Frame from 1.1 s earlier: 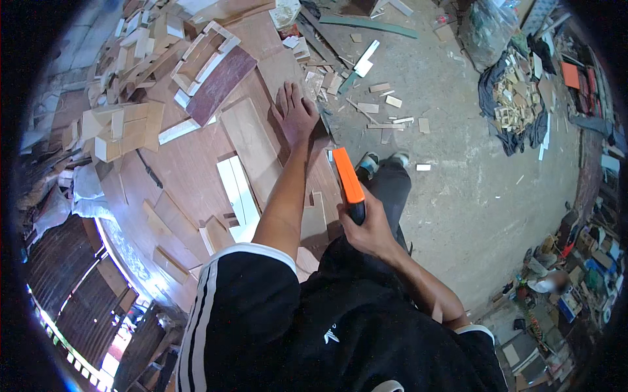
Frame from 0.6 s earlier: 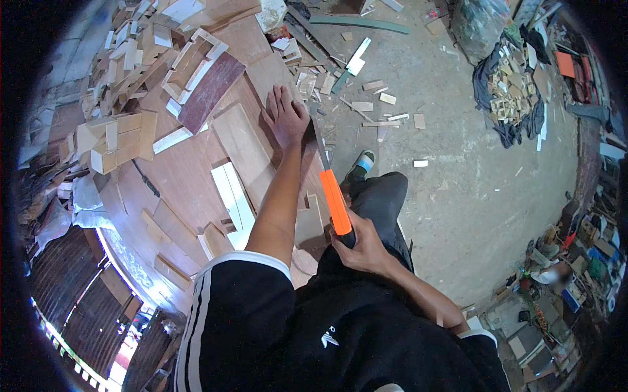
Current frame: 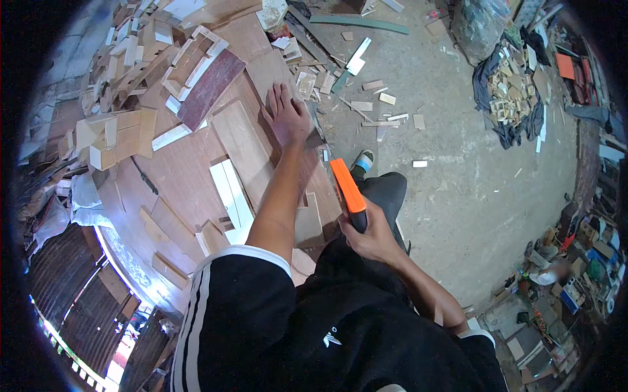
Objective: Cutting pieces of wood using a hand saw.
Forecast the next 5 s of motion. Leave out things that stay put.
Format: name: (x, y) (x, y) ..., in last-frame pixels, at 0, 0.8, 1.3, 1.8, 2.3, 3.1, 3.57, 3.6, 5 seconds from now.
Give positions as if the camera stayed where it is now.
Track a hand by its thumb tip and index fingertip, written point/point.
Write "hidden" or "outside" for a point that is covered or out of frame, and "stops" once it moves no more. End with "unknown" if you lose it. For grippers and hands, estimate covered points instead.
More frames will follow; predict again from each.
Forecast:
hand saw with orange and black handle: (344, 180) (349, 179) (343, 176) (331, 184) (342, 178) (333, 122) (323, 110) (321, 110) (308, 117)
right hand: (343, 221)/(346, 215) (346, 222)/(348, 215) (338, 219)/(340, 210) (333, 230)/(332, 218) (342, 223)/(342, 210) (317, 131)/(321, 123) (306, 115)/(312, 111) (304, 115)/(309, 111) (292, 119)/(294, 118)

